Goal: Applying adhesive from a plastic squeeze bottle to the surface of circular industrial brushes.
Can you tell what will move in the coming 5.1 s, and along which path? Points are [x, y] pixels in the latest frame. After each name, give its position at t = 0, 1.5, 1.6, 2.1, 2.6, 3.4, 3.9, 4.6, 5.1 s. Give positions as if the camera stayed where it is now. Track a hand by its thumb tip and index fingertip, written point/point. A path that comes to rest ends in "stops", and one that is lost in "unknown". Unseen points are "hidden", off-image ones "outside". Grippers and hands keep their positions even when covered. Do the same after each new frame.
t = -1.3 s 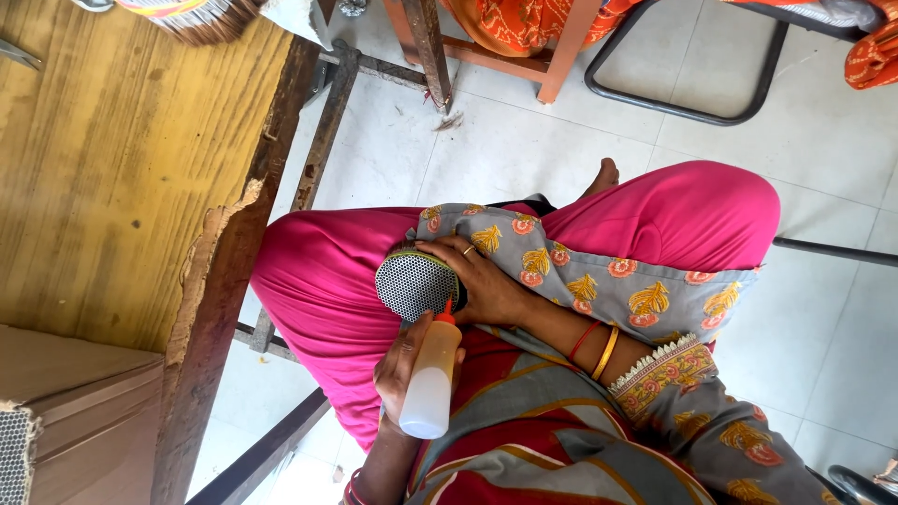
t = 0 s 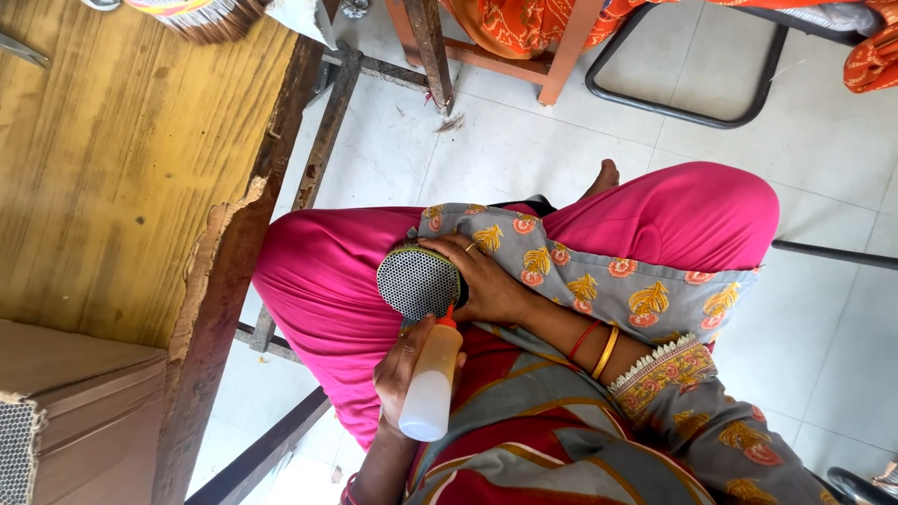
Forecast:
left hand: [464, 349]/[429, 318] [462, 357]/[427, 326] [464, 357]/[430, 326] [460, 349]/[425, 320] [462, 343]/[428, 312] [456, 334]/[423, 310] [456, 330]/[424, 307] [459, 333]/[423, 308] [456, 339]/[420, 310]

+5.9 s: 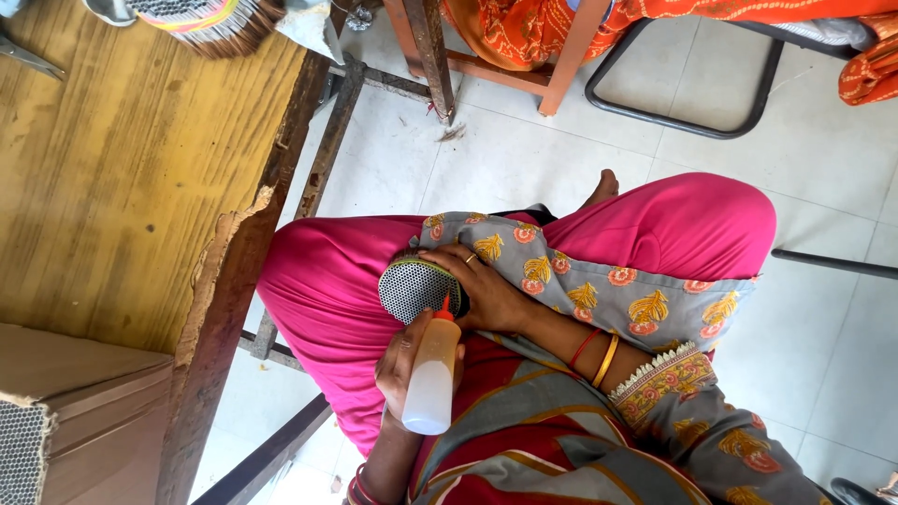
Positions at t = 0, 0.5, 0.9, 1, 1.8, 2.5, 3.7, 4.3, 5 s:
plastic squeeze bottle with red nozzle: [432, 373] [433, 374] [433, 376] [433, 374] [432, 380] [433, 378] [429, 384] [434, 382] [429, 393]
left hand: [461, 340]/[428, 313] [461, 341]/[427, 313] [462, 344]/[428, 315] [462, 344]/[428, 314] [461, 349]/[429, 321] [460, 348]/[427, 318] [459, 352]/[428, 324] [462, 353]/[429, 321] [464, 361]/[434, 331]

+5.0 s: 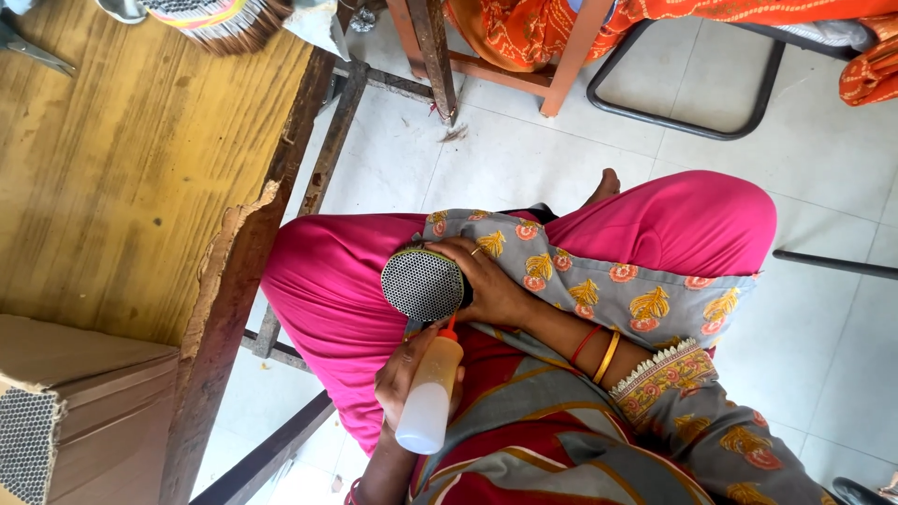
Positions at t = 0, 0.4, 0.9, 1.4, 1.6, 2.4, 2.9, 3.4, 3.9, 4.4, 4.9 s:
plastic squeeze bottle with red nozzle: [431, 391] [438, 384] [413, 379] [424, 354] [425, 353] [427, 360] [424, 363] [425, 366] [424, 370] stops
left hand: [465, 359]/[435, 329] [466, 355]/[435, 321] [443, 346]/[414, 315] [448, 326]/[415, 297] [450, 324]/[414, 297] [452, 332]/[419, 305] [452, 334]/[416, 306] [452, 336]/[417, 307] [451, 341]/[419, 307] stops

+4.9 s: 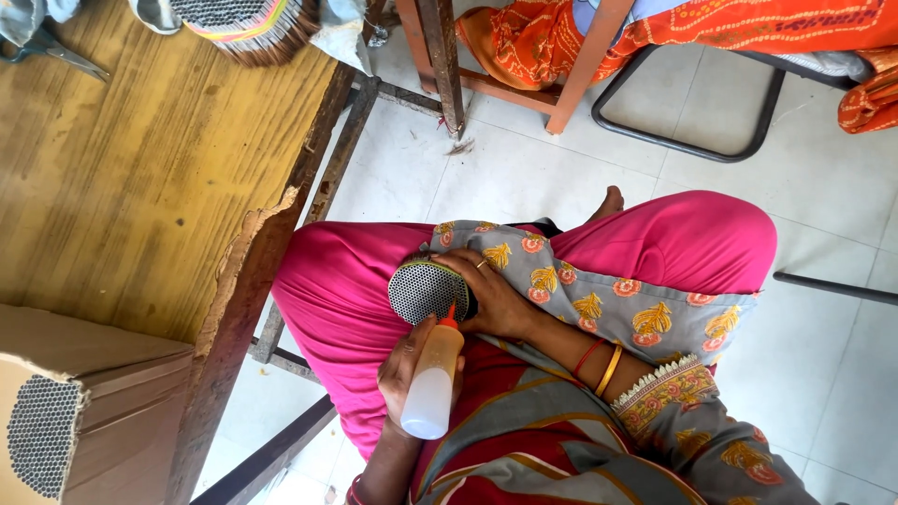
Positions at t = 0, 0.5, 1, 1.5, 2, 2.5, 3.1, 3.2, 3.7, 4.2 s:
left hand: [461, 350]/[430, 318] [463, 354]/[432, 323] [463, 356]/[432, 325] [463, 360]/[432, 326] [464, 363]/[432, 327] [466, 366]/[433, 329] stops

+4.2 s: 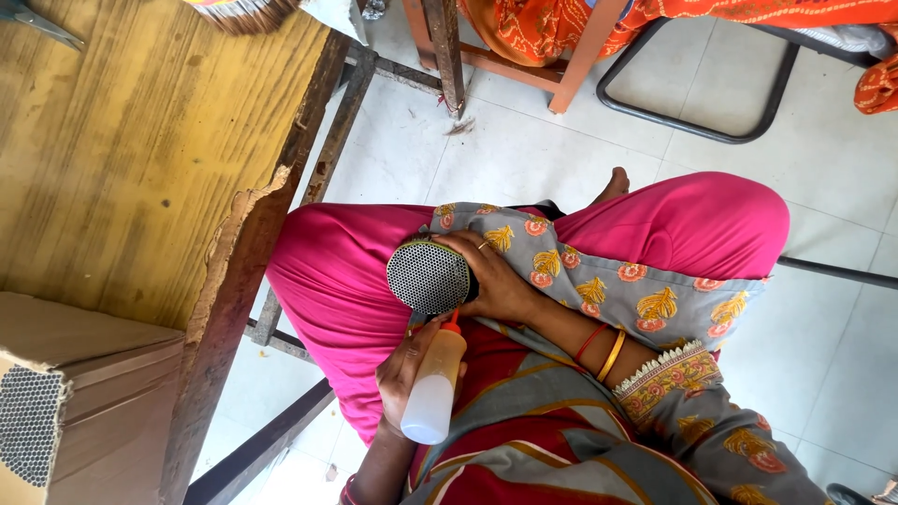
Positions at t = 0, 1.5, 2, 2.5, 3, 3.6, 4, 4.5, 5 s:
plastic squeeze bottle with red nozzle: [435, 383] [436, 342] [437, 345] [436, 347] [437, 348] [435, 350] stops
left hand: [467, 358]/[434, 319] [459, 318]/[425, 286] [458, 320]/[422, 285] [460, 322]/[424, 288] [459, 323]/[425, 290] [460, 326]/[424, 293] [461, 327]/[424, 290] stops

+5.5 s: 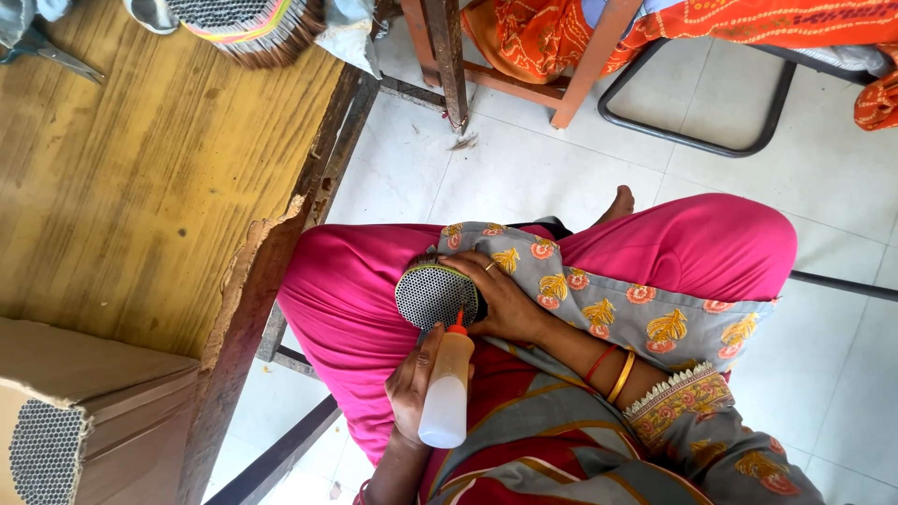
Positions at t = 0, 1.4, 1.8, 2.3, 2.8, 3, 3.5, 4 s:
plastic squeeze bottle with red nozzle: [448, 386] [449, 393] [447, 398] [447, 401] [446, 402] [447, 400] [447, 401] [446, 407]
left hand: [472, 362]/[436, 328] [473, 370]/[439, 333] [472, 375]/[439, 335] stops

